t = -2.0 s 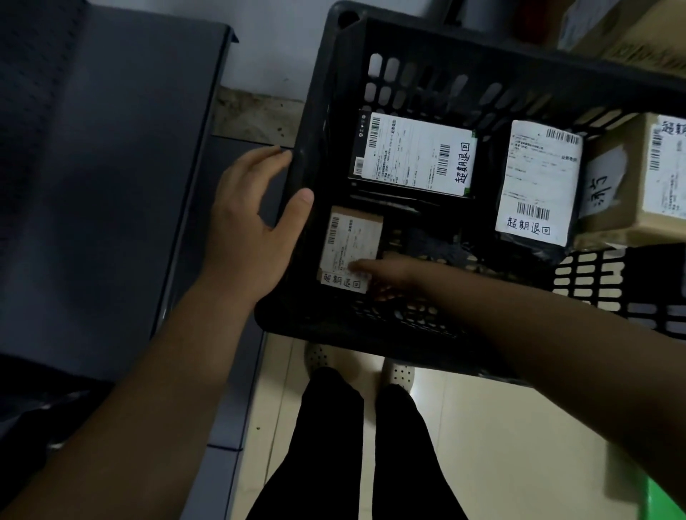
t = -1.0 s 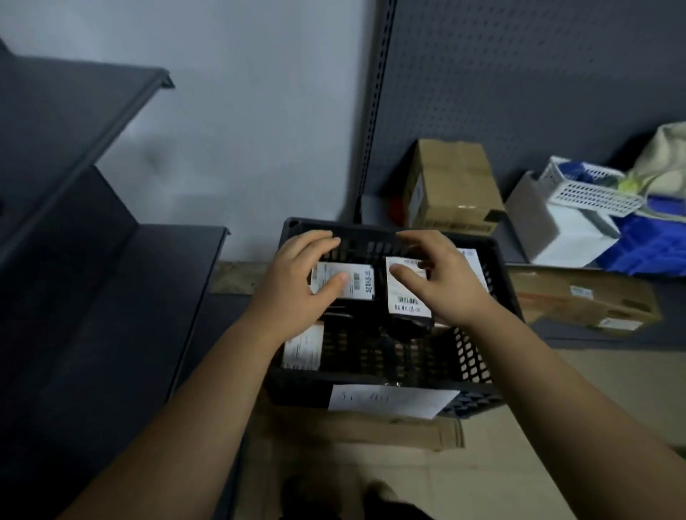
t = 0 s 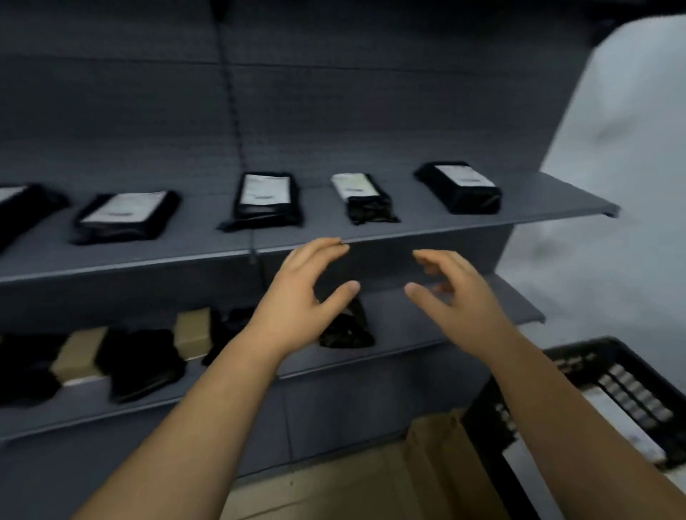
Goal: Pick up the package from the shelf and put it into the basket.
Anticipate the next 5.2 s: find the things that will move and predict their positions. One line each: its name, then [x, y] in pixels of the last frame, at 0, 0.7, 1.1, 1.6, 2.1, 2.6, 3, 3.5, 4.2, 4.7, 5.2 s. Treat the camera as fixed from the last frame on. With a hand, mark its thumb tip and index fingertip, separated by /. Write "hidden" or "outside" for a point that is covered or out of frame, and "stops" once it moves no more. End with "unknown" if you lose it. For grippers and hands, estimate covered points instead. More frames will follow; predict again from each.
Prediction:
left hand: [356, 281]/[350, 246] outside unknown
right hand: [408, 284]/[410, 252] outside outside unknown

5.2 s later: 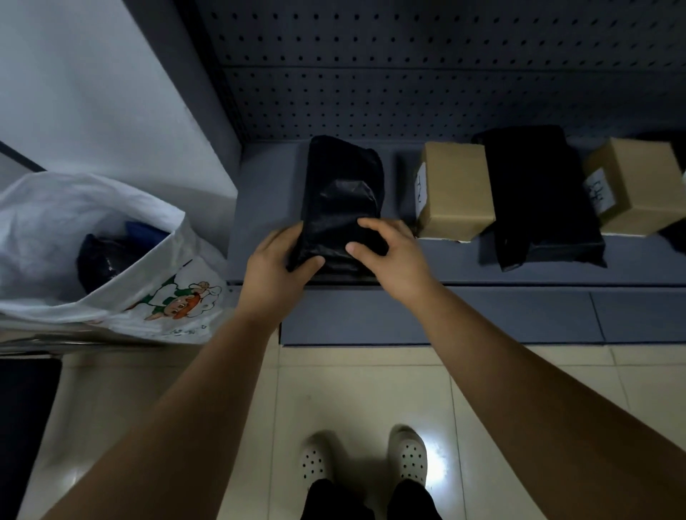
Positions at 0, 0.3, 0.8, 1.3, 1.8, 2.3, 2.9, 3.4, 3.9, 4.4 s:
black plastic mailer with white label: [341, 204] [323, 194] [328, 187] [357, 209] [345, 208] [318, 202] [325, 214] [324, 216] [340, 166] [345, 177]
left hand: [319, 257]/[309, 224] [309, 237]/[292, 188] [313, 249]/[305, 217] [333, 253]/[323, 220] [334, 256]/[326, 224] [303, 239]/[295, 222] [297, 235]/[285, 221] [312, 267]/[311, 244] [316, 253]/[295, 213] [320, 276]/[294, 233]
right hand: [350, 243]/[357, 221] [339, 219]/[332, 229] [339, 212]/[352, 184] [369, 247]/[377, 225] [364, 262]/[367, 212] [355, 258]/[356, 225] [368, 226]/[370, 213] [348, 258]/[353, 237] [367, 250]/[382, 222] [373, 267]/[389, 242]

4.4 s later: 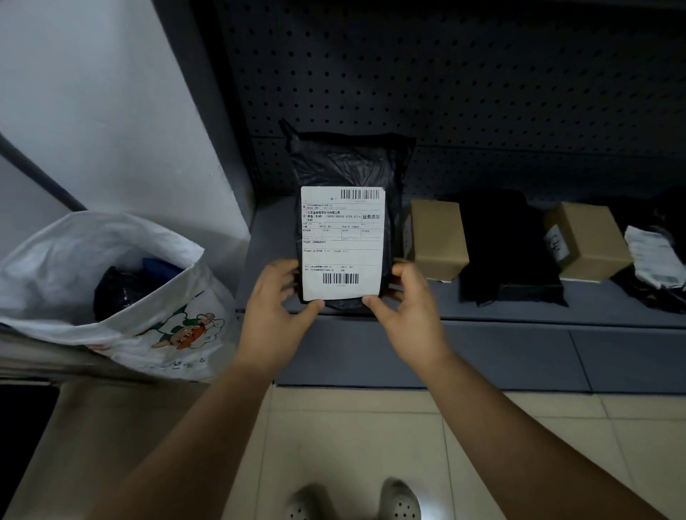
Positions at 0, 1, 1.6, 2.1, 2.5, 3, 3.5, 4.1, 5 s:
black plastic mailer with white label: [345, 223] [342, 224] [335, 240] stops
left hand: [321, 301]/[304, 263] [319, 277]/[307, 244] [315, 277]/[309, 251] [378, 268]/[370, 240] [424, 267]/[404, 241] [422, 265]/[420, 235] [420, 259]/[410, 240] [422, 268]/[415, 254] [423, 260]/[417, 250]
right hand: [366, 296]/[379, 274] [361, 278]/[372, 260] [353, 278]/[361, 259] [442, 272]/[444, 254] [449, 258]/[446, 243] [464, 241]/[454, 250] [450, 246]/[443, 238] [451, 268]/[453, 242] [470, 247]/[471, 231]

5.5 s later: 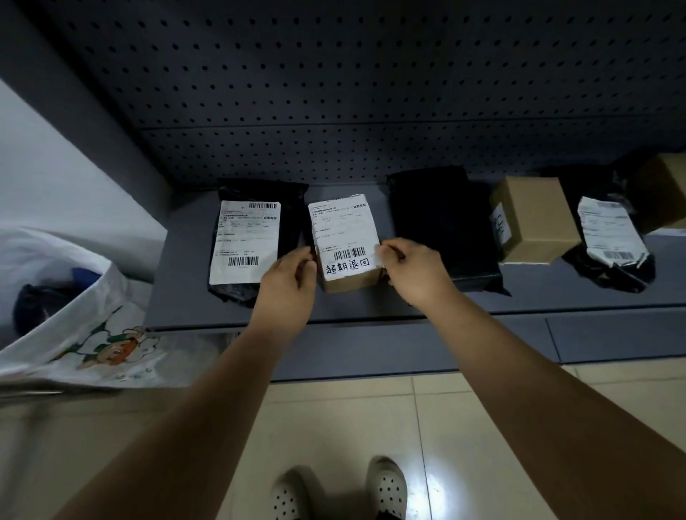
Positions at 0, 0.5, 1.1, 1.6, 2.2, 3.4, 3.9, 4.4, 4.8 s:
cardboard box with handwritten label: [345, 241] [351, 229] [352, 226] [333, 244] hidden hidden hidden hidden hidden
left hand: [310, 262]/[314, 248] [319, 242]/[324, 241] [316, 295]/[313, 263] [279, 329]/[283, 291] unknown
right hand: [381, 246]/[376, 249] [380, 240]/[378, 249] [375, 286]/[390, 239] [364, 322]/[353, 303] unknown

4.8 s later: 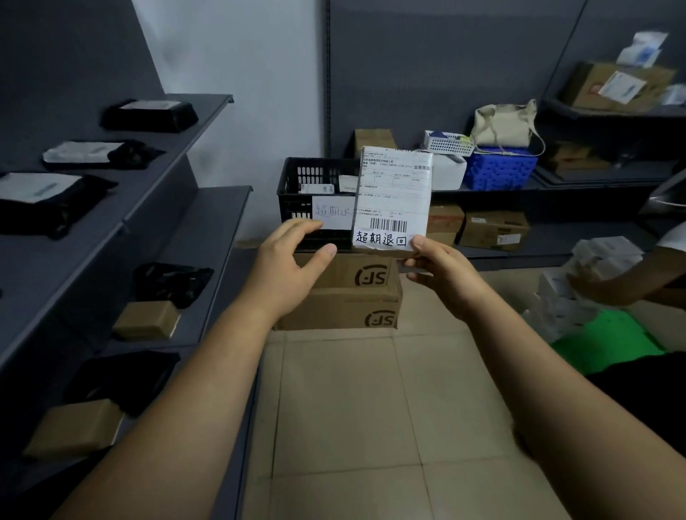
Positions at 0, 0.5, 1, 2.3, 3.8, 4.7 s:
cardboard box with handwritten label: [392, 199] [390, 148] [355, 141] [311, 179] [295, 171] hidden
left hand: [330, 246]/[323, 222] [354, 174]/[348, 162] [329, 157]/[325, 150] [294, 169]/[290, 172] [291, 163]/[288, 159] [218, 177]/[191, 176]
right hand: [410, 240]/[393, 247] [402, 177]/[390, 189] [364, 158]/[358, 172] [319, 183]/[317, 191] [314, 164]/[316, 161] [224, 166]/[205, 156]

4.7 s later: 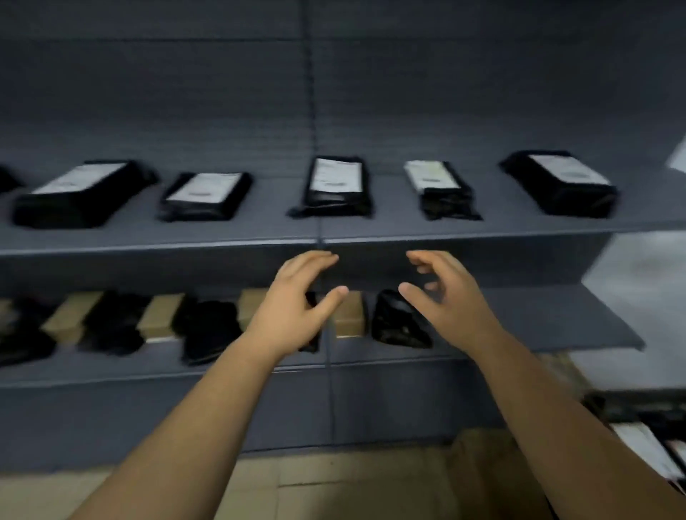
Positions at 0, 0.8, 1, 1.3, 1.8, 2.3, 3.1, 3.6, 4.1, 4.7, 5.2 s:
left hand: [347, 287]/[340, 259] outside outside outside outside outside outside outside outside outside outside
right hand: [402, 284]/[404, 255] outside outside outside outside outside outside outside outside outside outside

